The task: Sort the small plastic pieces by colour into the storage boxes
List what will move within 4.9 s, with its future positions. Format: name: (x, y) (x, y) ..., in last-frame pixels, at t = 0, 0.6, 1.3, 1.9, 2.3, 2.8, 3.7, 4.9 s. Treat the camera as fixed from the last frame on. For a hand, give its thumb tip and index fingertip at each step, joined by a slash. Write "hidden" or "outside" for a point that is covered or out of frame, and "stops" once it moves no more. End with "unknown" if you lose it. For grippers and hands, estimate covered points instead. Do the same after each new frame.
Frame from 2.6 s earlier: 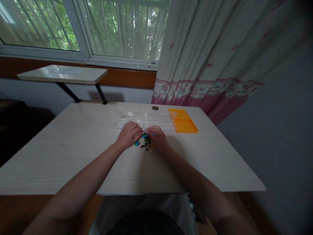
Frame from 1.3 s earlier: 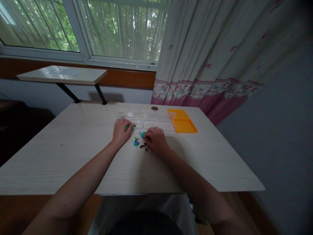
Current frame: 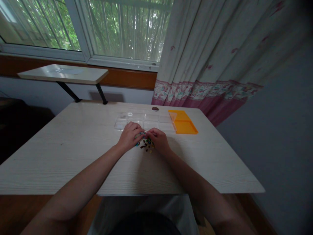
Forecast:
left hand: (145, 135)/(145, 132) (139, 128)/(139, 127) (131, 123)/(131, 123) (130, 123)/(132, 122) (138, 128)/(140, 126) (143, 134)/(144, 132) (130, 123)/(130, 124) (144, 134)/(146, 133)
right hand: (146, 132)/(147, 136) (148, 132)/(145, 131) (136, 147)/(135, 144) (137, 146)/(136, 146) (145, 133)/(144, 134) (146, 131)/(145, 133) (149, 140)/(147, 140) (148, 133)/(147, 134)

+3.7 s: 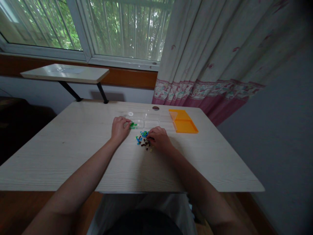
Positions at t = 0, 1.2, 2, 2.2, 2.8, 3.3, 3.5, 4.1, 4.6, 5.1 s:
left hand: (131, 122)/(131, 123) (145, 133)/(146, 132) (130, 122)/(131, 121) (130, 123)/(132, 121) (132, 124)/(134, 123) (133, 124)/(135, 123) (136, 126)/(138, 125) (145, 134)/(146, 132) (136, 125)/(135, 124) (135, 124)/(134, 124)
right hand: (149, 138)/(147, 139) (148, 132)/(147, 133) (152, 131)/(150, 130) (152, 132)/(149, 130) (154, 136)/(154, 135) (153, 135)/(153, 136) (151, 133)/(151, 134) (147, 132)/(146, 134) (146, 136)/(145, 133) (147, 136)/(145, 133)

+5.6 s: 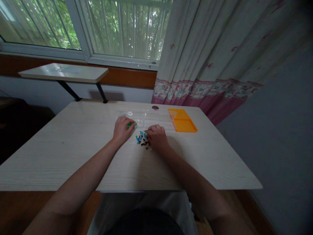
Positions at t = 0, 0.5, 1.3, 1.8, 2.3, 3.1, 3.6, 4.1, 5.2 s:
left hand: (135, 124)/(135, 124) (131, 122)/(132, 120) (144, 133)/(144, 131) (136, 124)/(135, 126) (136, 124)/(135, 126) (131, 123)/(132, 121) (145, 134)/(146, 130) (144, 132)/(143, 130) (133, 122)/(133, 122)

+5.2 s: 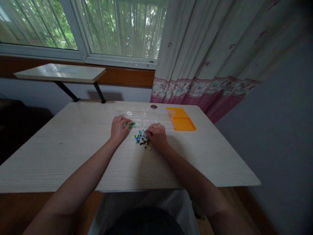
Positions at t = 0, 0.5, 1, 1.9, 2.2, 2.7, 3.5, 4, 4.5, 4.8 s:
left hand: (131, 122)/(131, 122) (131, 123)/(134, 120) (143, 132)/(145, 128) (141, 130)/(143, 129) (141, 129)/(143, 129) (133, 122)/(131, 123) (139, 128)/(141, 125) (142, 132)/(145, 129) (140, 129)/(141, 128) (137, 127)/(138, 127)
right hand: (146, 132)/(146, 132) (146, 130)/(146, 130) (145, 129)/(145, 131) (144, 131)/(143, 131) (144, 130)/(144, 131) (147, 128)/(147, 130) (148, 127)/(147, 129) (145, 129)/(144, 131) (143, 145)/(142, 130) (143, 153)/(140, 130)

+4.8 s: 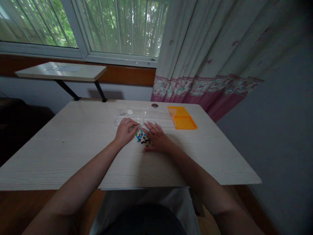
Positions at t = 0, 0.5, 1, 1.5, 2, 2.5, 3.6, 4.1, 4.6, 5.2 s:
left hand: (138, 126)/(139, 126) (138, 126)/(138, 126) (137, 125)/(136, 126) (136, 125)/(135, 126) (136, 125)/(136, 126) (137, 125)/(136, 127) (131, 121)/(132, 119) (136, 125)/(140, 121) (144, 132)/(146, 128) (133, 121)/(132, 122)
right hand: (144, 152)/(142, 129) (147, 135)/(150, 120) (157, 130)/(157, 130) (157, 131)/(155, 131) (152, 134)/(151, 133) (152, 133)/(151, 133) (151, 131)/(150, 131) (150, 128)/(148, 131) (147, 129)/(146, 133) (154, 130)/(154, 131)

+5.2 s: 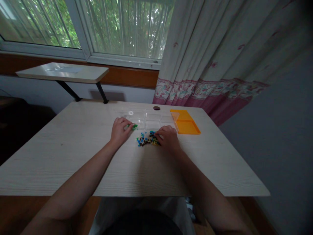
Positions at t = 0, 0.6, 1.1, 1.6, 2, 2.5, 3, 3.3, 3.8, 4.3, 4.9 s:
left hand: (134, 125)/(133, 125) (132, 124)/(131, 125) (132, 125)/(131, 124) (132, 125)/(132, 125) (138, 129)/(139, 128) (145, 137)/(148, 134) (145, 137)/(145, 135) (145, 137)/(146, 135) (141, 130)/(140, 131) (138, 127)/(137, 128) (138, 127)/(137, 129)
right hand: (156, 135)/(156, 135) (156, 140)/(154, 141) (155, 141)/(153, 140) (153, 140)/(153, 141) (154, 138)/(153, 139) (148, 135)/(147, 137) (147, 135)/(147, 137) (147, 136)/(147, 138) (145, 143)/(146, 135) (147, 140)/(148, 136) (147, 139)/(146, 138)

